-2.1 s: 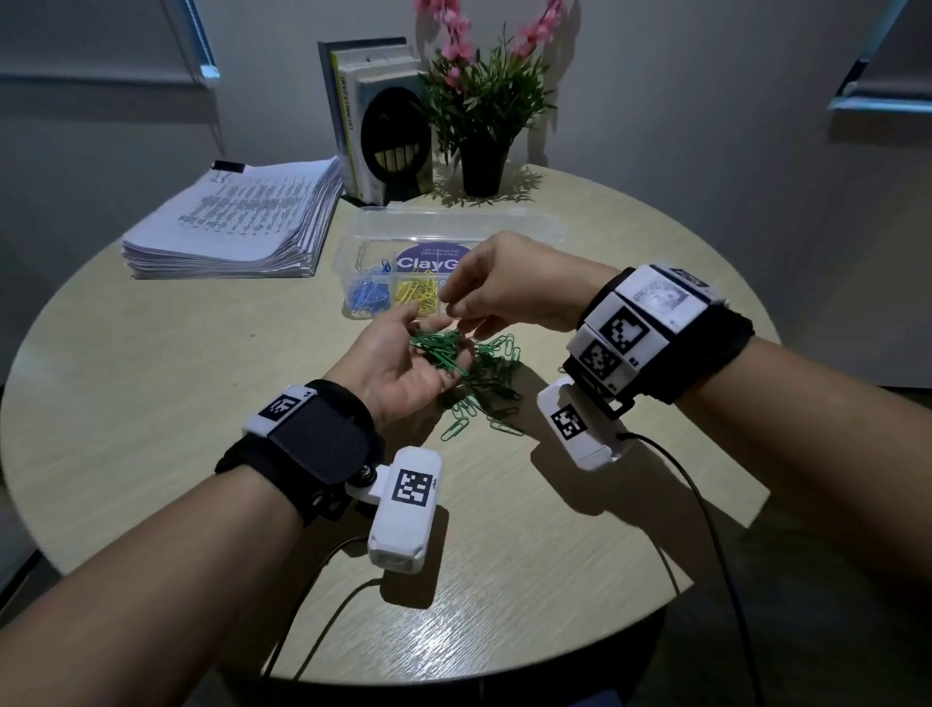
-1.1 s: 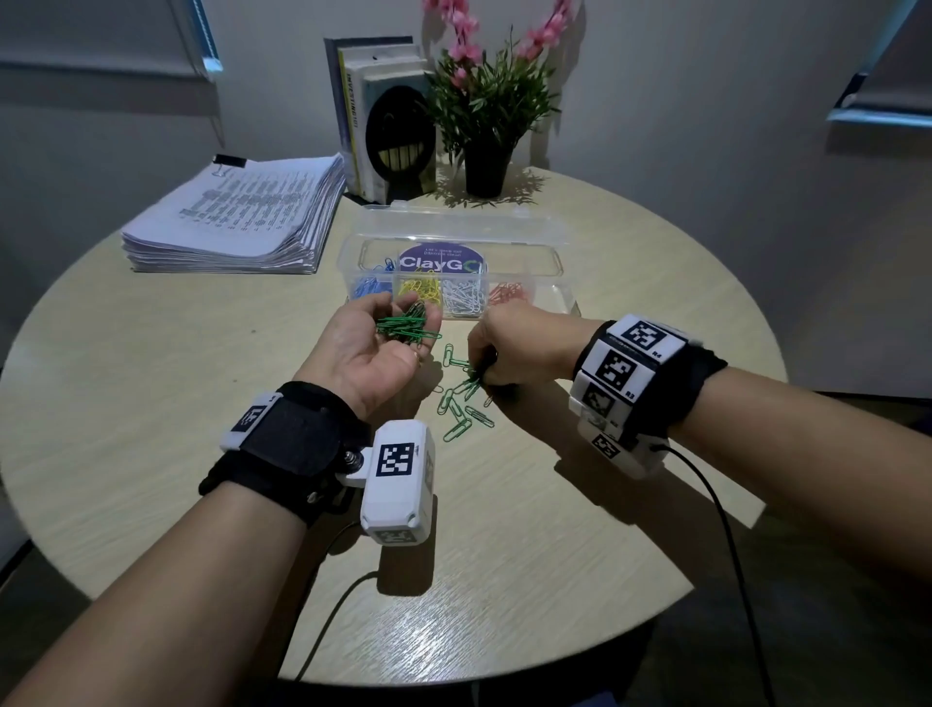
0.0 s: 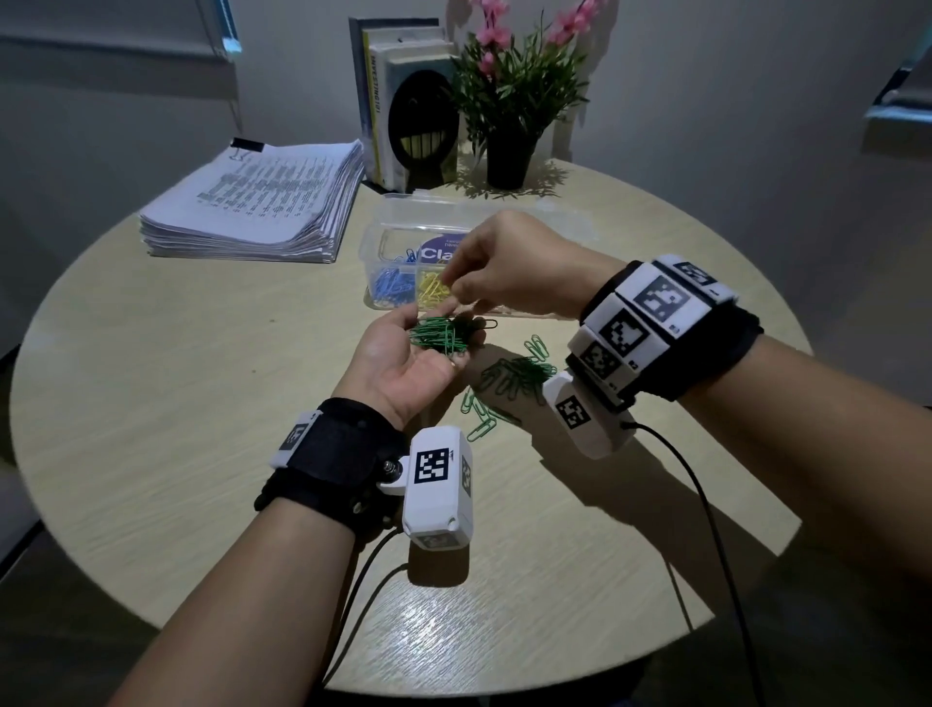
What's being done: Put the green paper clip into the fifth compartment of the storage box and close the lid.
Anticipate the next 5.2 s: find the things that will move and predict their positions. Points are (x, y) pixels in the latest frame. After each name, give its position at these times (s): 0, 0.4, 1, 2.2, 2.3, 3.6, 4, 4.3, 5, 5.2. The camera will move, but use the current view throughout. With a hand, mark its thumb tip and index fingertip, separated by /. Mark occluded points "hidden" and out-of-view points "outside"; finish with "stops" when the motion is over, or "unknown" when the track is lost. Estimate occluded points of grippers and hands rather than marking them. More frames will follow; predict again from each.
bunch of green paper clips: (438, 335) (439, 333) (402, 320) (413, 325) (414, 325) (418, 330) (409, 327) (401, 324) stops
left hand: (433, 303)/(466, 300) (435, 308)/(461, 301) (391, 297)/(413, 285) (398, 302)/(421, 294) (399, 302)/(422, 293) (403, 303)/(435, 296) (397, 300)/(425, 292) (388, 298)/(414, 289) stops
right hand: (456, 287)/(444, 281) (593, 361)/(601, 374) (507, 348)/(494, 348) (497, 374)/(494, 366) (501, 377)/(496, 371) (411, 315)/(401, 289) (523, 321)/(496, 331) (523, 390)/(499, 407) (472, 420)/(471, 371) (436, 401)/(447, 348)

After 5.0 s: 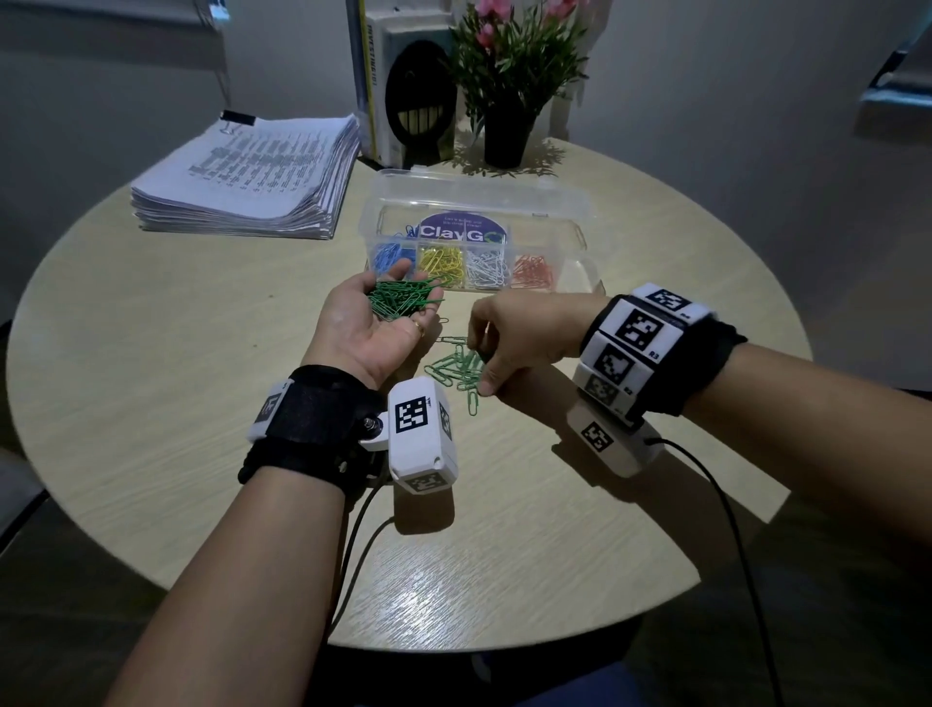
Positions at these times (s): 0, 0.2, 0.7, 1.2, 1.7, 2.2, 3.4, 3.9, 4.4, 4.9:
bunch of green paper clips: (400, 297) (396, 297) (381, 295) (396, 300) (385, 293) (366, 294) (386, 302) (394, 304) stops
left hand: (384, 273)/(412, 263) (383, 272)/(410, 262) (360, 273)/(393, 260) (383, 277)/(407, 266) (368, 267)/(395, 256) (346, 270)/(375, 256) (364, 279)/(393, 267) (380, 279)/(402, 269) (390, 283)/(420, 267) (386, 281)/(415, 268)
right hand: (474, 393)/(473, 347) (440, 374)/(449, 324) (461, 348)/(457, 343) (445, 293)/(436, 289) (459, 266)/(436, 277) (501, 337)/(454, 347) (487, 375)/(481, 370) (489, 369)/(478, 369) (393, 280)/(394, 272) (489, 400)/(525, 382)

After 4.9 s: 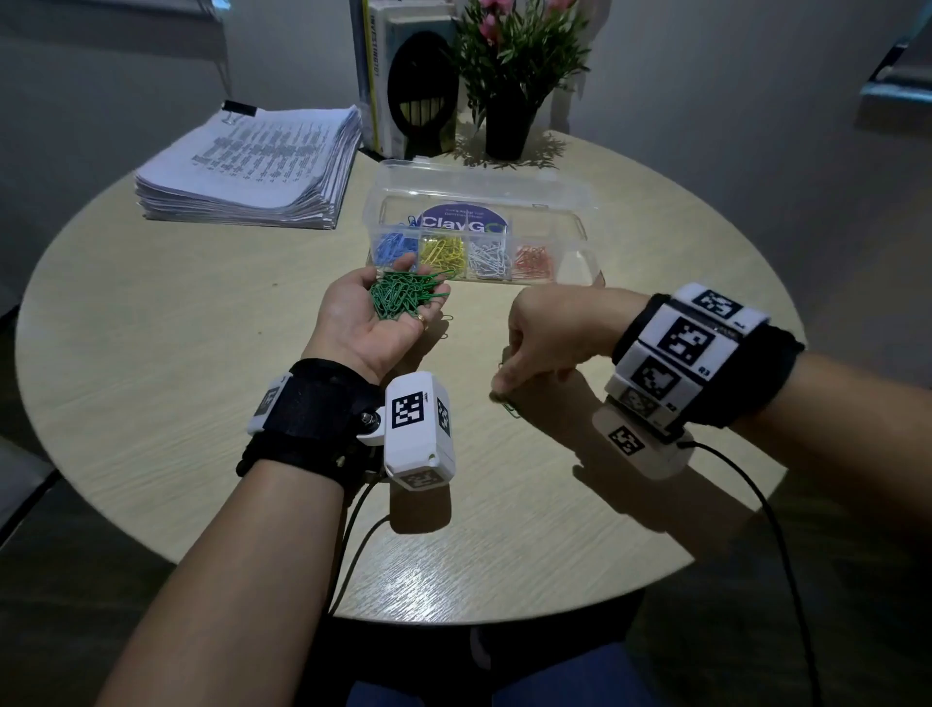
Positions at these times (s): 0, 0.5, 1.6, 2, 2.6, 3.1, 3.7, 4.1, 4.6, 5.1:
clear plastic storage box: (481, 229) (481, 229) (481, 229) (490, 225) (517, 251) (520, 252) (526, 257) (498, 238) (479, 235) (474, 227)
bunch of green paper clips: (403, 293) (402, 294) (408, 296) (423, 287) (520, 204) (560, 264) (569, 279) stops
left hand: (389, 269)/(419, 256) (387, 271)/(419, 258) (397, 271)/(430, 261) (410, 256)/(438, 256) (514, 183)/(529, 181) (563, 235)/(568, 245) (542, 203)/(533, 227) (404, 255)/(407, 250) (371, 186)/(348, 200) (347, 126)/(331, 115)
right hand: (490, 386)/(525, 369) (501, 381)/(500, 369) (423, 247)/(421, 255) (609, 244)/(599, 240) (594, 289)/(594, 288) (577, 311)/(583, 300) (557, 292)/(576, 280) (596, 260)/(592, 266) (566, 193)/(581, 208) (578, 156)/(574, 149)

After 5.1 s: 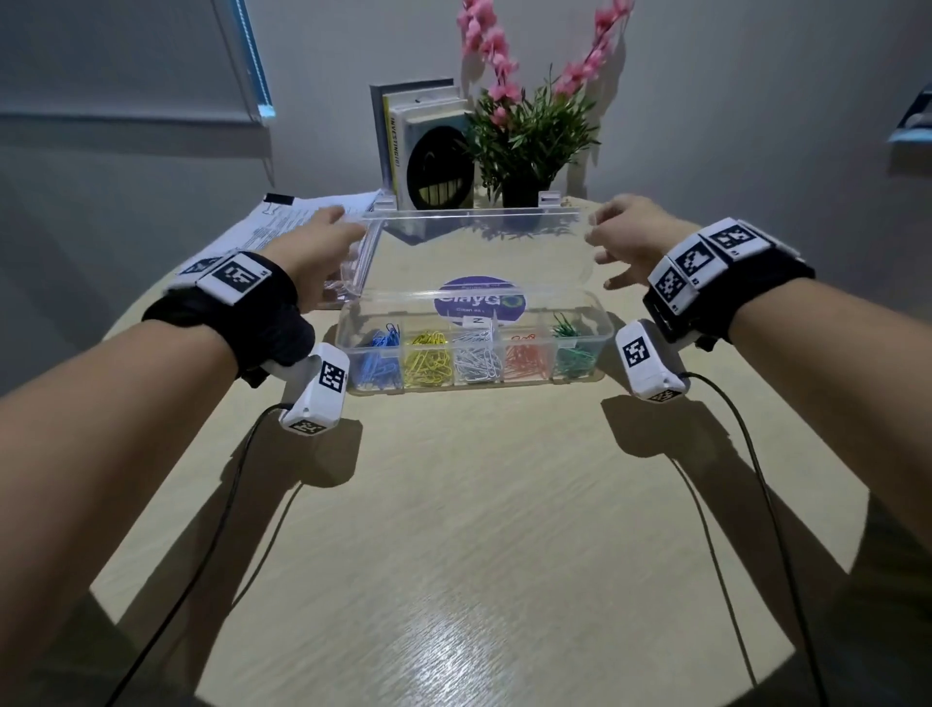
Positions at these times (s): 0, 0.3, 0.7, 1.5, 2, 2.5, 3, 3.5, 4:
clear plastic storage box: (476, 324) (476, 330) (477, 345) (479, 237) (483, 336) (484, 346) stops
bunch of green paper clips: (572, 354) (572, 354) (572, 354) (588, 268) (582, 358) (584, 375) (584, 375) (584, 375) hidden
left hand: (363, 225)/(350, 214) (366, 233)/(368, 225) (376, 360)/(392, 293) (375, 240)/(374, 184) (389, 327)/(398, 288) (408, 352)/(403, 314) (400, 355)/(407, 324) (395, 345)/(408, 327) (420, 362)/(403, 352)
right hand: (586, 236)/(582, 229) (608, 233)/(598, 235) (605, 326)/(584, 307) (594, 174)/(599, 169) (585, 312)/(596, 301) (593, 333)/(583, 336) (593, 352)/(590, 342) (589, 340)/(588, 341) (571, 340)/(582, 348)

